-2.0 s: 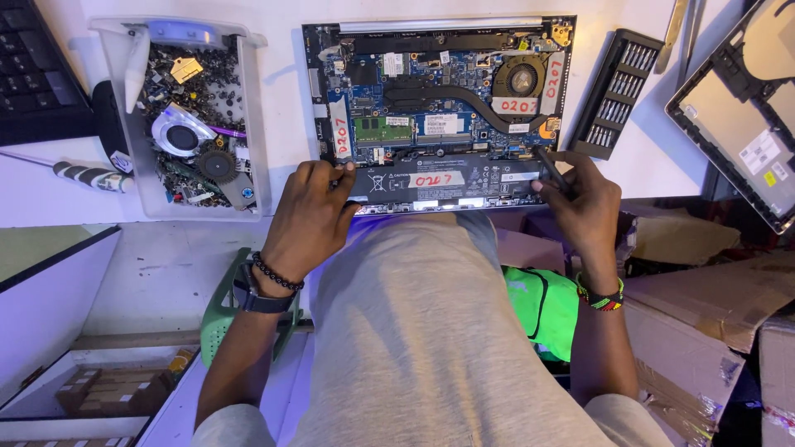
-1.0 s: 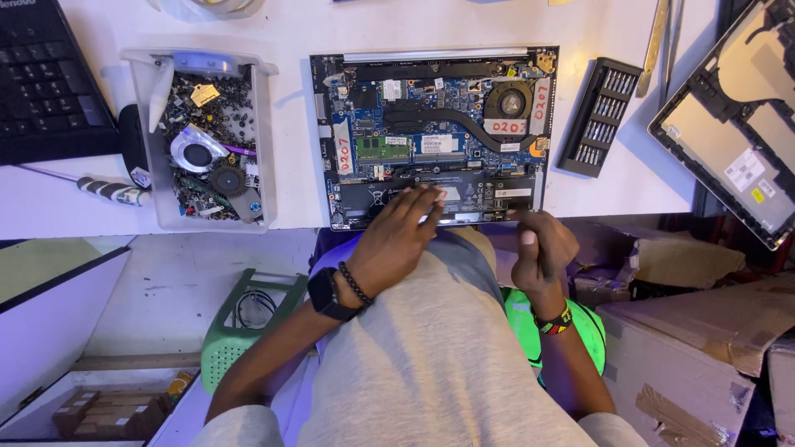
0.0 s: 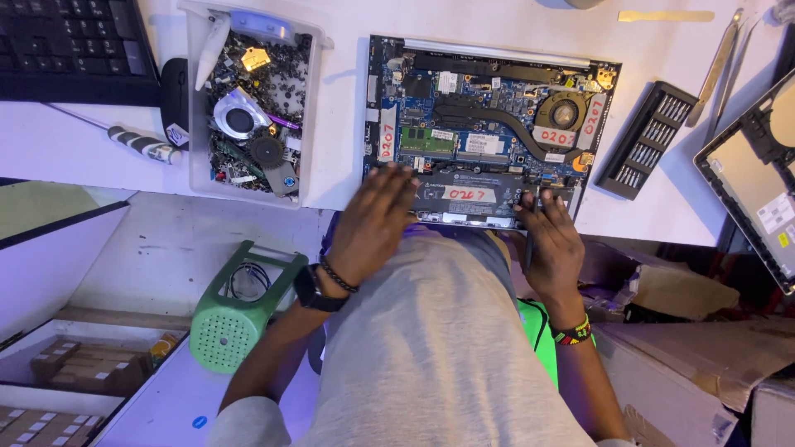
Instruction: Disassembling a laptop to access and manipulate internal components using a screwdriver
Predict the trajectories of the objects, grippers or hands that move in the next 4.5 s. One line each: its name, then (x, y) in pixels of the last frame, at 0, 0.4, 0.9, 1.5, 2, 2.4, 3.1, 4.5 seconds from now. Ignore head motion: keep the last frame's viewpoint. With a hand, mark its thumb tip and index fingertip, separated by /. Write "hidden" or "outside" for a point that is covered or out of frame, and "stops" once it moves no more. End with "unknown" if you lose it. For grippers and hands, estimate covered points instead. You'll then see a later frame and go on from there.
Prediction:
black precision screwdriver: (530, 242) (534, 243) (503, 243) (473, 212) (457, 228) (454, 229) (465, 230) (716, 203)
left hand: (419, 218)/(422, 187) (402, 222)/(398, 191) (374, 218)/(370, 202) (361, 217)/(362, 196) (367, 217)/(348, 166) (387, 218)/(366, 171) (372, 217)/(365, 190) (470, 199)/(462, 183)
right hand: (510, 228)/(517, 206) (505, 230)/(518, 208) (477, 234)/(490, 214) (438, 224)/(444, 204) (426, 225)/(437, 204) (423, 223)/(434, 202) (434, 221)/(442, 207) (673, 205)/(662, 199)

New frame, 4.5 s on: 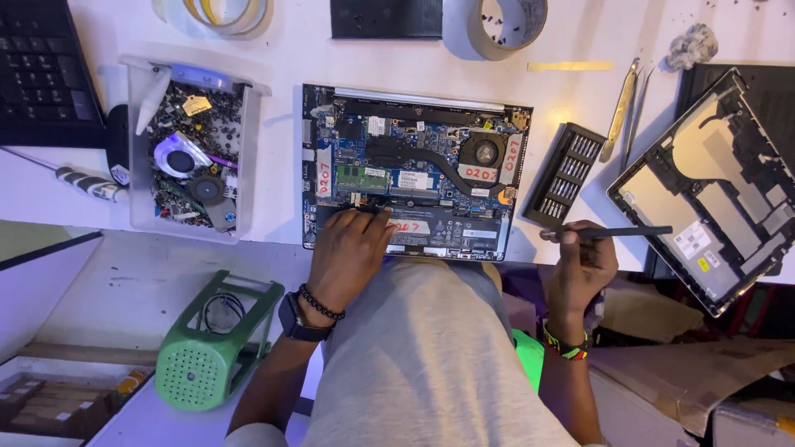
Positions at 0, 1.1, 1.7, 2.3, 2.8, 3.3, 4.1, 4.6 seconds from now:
black precision screwdriver: (611, 232) (599, 248) (549, 262) (523, 293) (521, 283) (534, 270) (537, 278) (533, 282)
left hand: (394, 230)/(388, 215) (376, 17)/(379, 20) (484, 234)/(486, 230) (467, 255)/(466, 253) (480, 251)/(480, 252) (482, 250)/(485, 239) (477, 245)/(476, 240) (474, 242)/(474, 242)
right hand: (575, 234)/(569, 228) (576, 245)/(558, 237) (515, 252)/(531, 250) (483, 275)/(496, 274) (488, 264)/(506, 271) (497, 256)/(511, 253) (496, 261)/(512, 260) (488, 261)/(504, 261)

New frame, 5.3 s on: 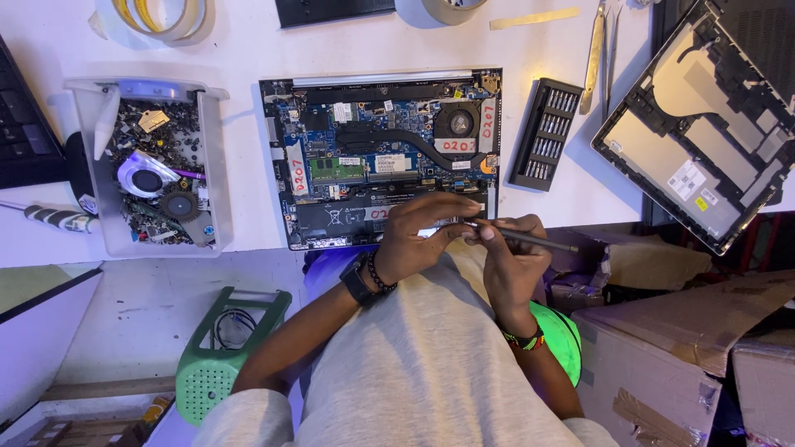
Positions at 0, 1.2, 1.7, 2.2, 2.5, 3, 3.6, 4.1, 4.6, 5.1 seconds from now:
black precision screwdriver: (524, 237) (533, 198) (527, 195) (515, 199) (516, 197) (519, 192) (522, 187) hidden hidden hidden
left hand: (469, 223)/(474, 210) (447, 215)/(455, 208) (444, 214)/(453, 207) (521, 204)/(522, 181) (539, 189)/(537, 181) (530, 199)/(529, 195) (539, 200)/(525, 185) (539, 205)/(533, 189) (529, 198)/(529, 193) (530, 202)/(521, 193)
right hand: (485, 226)/(501, 227) (498, 186)/(521, 186) (496, 184)/(516, 184) (491, 181)/(502, 184) (505, 185)/(513, 188) (528, 185)/(529, 209) (513, 184)/(527, 204) (510, 186)/(521, 186) (510, 182)/(521, 205) (501, 190)/(510, 184)

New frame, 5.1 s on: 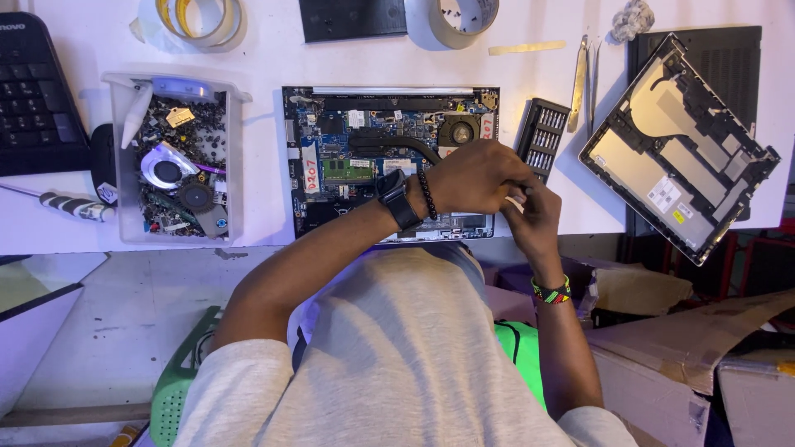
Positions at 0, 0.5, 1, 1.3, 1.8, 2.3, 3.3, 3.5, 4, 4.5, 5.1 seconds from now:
black precision screwdriver: hidden (525, 192) (512, 196) (503, 199) (500, 195) (502, 197) (501, 174) (506, 185) (505, 183) (516, 179) (539, 183)
left hand: (526, 201)/(518, 193) (529, 207)/(538, 187) (537, 204)/(532, 191) (455, 193)/(450, 176) (383, 236)/(387, 238) (392, 247)/(394, 254) (508, 197)/(490, 186) (511, 207)/(507, 172) (497, 202)/(494, 170) (468, 186)/(467, 178) (487, 197)/(484, 190)
right hand: (499, 194)/(507, 189) (507, 193)/(507, 211) (508, 191)/(518, 201) (484, 198)/(494, 196) (487, 197)/(491, 189) (489, 204)/(496, 199) (493, 189)/(513, 161) (494, 189)/(506, 179) (502, 185)/(505, 177) (514, 180)/(517, 174) (538, 184)/(544, 174)

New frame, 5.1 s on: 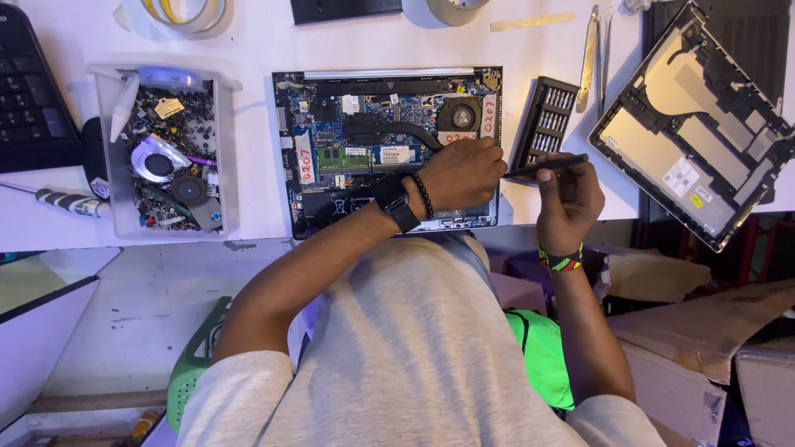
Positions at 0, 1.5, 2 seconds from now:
black precision screwdriver: (547, 165) (524, 169) (527, 171)
left hand: (492, 182)/(488, 174) (444, 174)/(436, 171) (437, 170)/(429, 177)
right hand: (546, 166)/(553, 155) (523, 172)/(528, 164) (526, 174)/(532, 168)

